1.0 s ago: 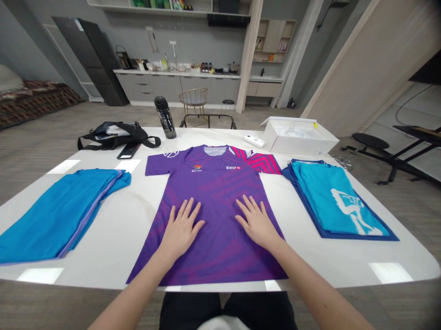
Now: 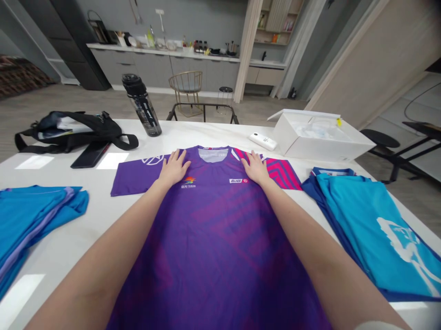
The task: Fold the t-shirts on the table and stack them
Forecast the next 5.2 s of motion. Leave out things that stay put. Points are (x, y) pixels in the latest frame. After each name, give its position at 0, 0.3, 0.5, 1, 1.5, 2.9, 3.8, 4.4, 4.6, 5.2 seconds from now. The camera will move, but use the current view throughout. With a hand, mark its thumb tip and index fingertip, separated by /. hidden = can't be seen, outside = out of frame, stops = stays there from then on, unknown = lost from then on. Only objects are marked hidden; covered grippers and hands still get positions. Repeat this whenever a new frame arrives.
purple t-shirt with pink striped sleeve: (215, 225) (213, 223) (213, 224) (213, 218) (215, 217) (215, 216) (212, 220) (208, 217) (207, 215) (203, 219)
left hand: (189, 161)/(184, 151) (169, 162)/(166, 155) (169, 162)/(163, 155) (190, 159)/(185, 151) (195, 157)/(190, 148) (274, 155)/(274, 156) (214, 149)/(216, 151) (196, 152)/(199, 156) (189, 150)/(192, 154) (194, 162)/(194, 153)
right hand: (243, 158)/(249, 152) (260, 161)/(265, 156) (260, 160)/(268, 156) (240, 157)/(247, 151) (237, 155)/(243, 148) (268, 148)/(270, 152) (235, 158)/(229, 156) (239, 146)/(239, 147) (236, 145)/(236, 147) (232, 153)/(232, 148)

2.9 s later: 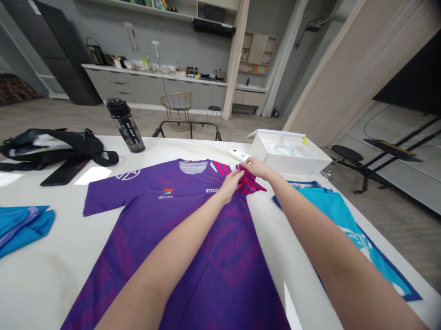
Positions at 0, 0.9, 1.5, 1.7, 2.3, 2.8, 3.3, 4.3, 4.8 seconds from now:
purple t-shirt with pink striped sleeve: (189, 231) (188, 235) (184, 233) (183, 231) (179, 236) (173, 260) (162, 267) (153, 297) (155, 291)
left hand: (244, 170)/(245, 171) (190, 166)/(192, 167) (171, 169)/(176, 172) (166, 166)/(169, 170) (171, 178)/(172, 169) (200, 227)/(208, 219) (214, 244)/(215, 228) outside/(210, 302) outside
right hand: (241, 164)/(244, 167) (214, 173)/(209, 171) (217, 162)/(218, 163) (214, 161)/(215, 162) (210, 168)/(211, 164) (208, 224)/(208, 220) (234, 293)/(230, 280) outside outside

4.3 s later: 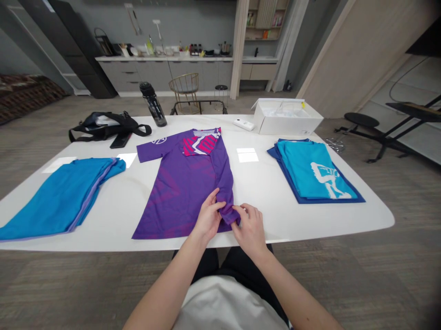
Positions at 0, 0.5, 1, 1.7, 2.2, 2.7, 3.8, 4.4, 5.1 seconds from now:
purple t-shirt with pink striped sleeve: (192, 180) (192, 179) (192, 180) (190, 179) (190, 179) (199, 181) (198, 173) (195, 172) (193, 174)
left hand: (226, 203)/(220, 188) (226, 214)/(221, 199) (217, 219)/(216, 210) (206, 227)/(208, 225) (211, 188)/(216, 186) (201, 145)/(203, 145) (192, 128)/(191, 130) (190, 127)/(189, 128) (181, 132)/(181, 130)
right hand: (236, 219)/(233, 208) (241, 224)/(234, 223) (240, 227)/(233, 222) (235, 232)/(232, 230) (217, 180)/(215, 180) (214, 150)/(213, 151) (212, 136)/(210, 135) (205, 136)/(205, 135) (207, 129)/(207, 126)

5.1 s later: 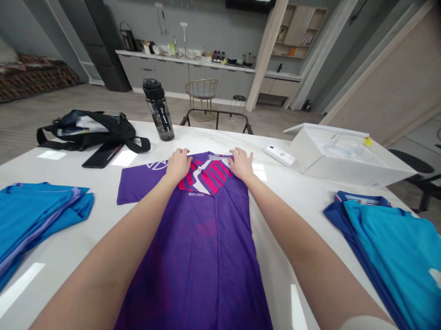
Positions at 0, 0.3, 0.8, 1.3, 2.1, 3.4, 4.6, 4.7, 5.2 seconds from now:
purple t-shirt with pink striped sleeve: (198, 229) (201, 233) (196, 262) (190, 296) (194, 316) (190, 252) (193, 239) (199, 236) (214, 226)
left hand: (192, 158)/(192, 153) (221, 187)/(222, 177) (240, 258)/(241, 233) outside outside (160, 189)/(165, 183) (187, 156)/(194, 148) (192, 154)/(198, 145) (209, 159)/(203, 163)
right hand: (229, 158)/(229, 153) (226, 178)/(228, 168) (242, 238)/(237, 225) outside outside (178, 193)/(176, 192) (191, 149)/(191, 153) (203, 153)/(203, 156) (235, 154)/(230, 154)

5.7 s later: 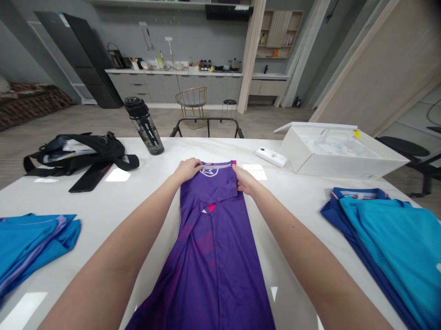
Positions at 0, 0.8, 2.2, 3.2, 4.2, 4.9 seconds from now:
purple t-shirt with pink striped sleeve: (210, 238) (210, 241) (208, 312) outside outside outside
left hand: (203, 166)/(202, 167) (210, 188)/(207, 177) (183, 266)/(189, 252) outside outside outside
right hand: (231, 165)/(228, 169) (225, 184)/(226, 178) (181, 236)/(188, 242) (184, 283)/(191, 293) outside outside

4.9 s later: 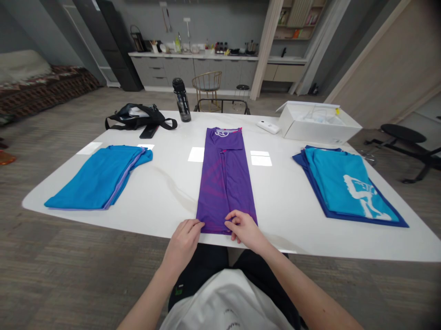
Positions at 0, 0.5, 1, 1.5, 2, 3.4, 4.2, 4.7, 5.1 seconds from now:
left hand: (197, 230)/(206, 225) (196, 232)/(204, 229) (211, 210)/(215, 208) (222, 157)/(219, 155) (228, 156)/(224, 156) (231, 230)/(235, 213) (227, 229)/(232, 226) (225, 236)/(234, 231) (198, 214)/(210, 212)
right hand: (225, 222)/(227, 221) (224, 226)/(224, 227) (225, 227)/(224, 227) (223, 229)/(220, 231) (228, 230)/(225, 231) (234, 239)/(232, 241) (235, 232)/(232, 232) (238, 237)/(233, 240) (264, 216)/(256, 216)

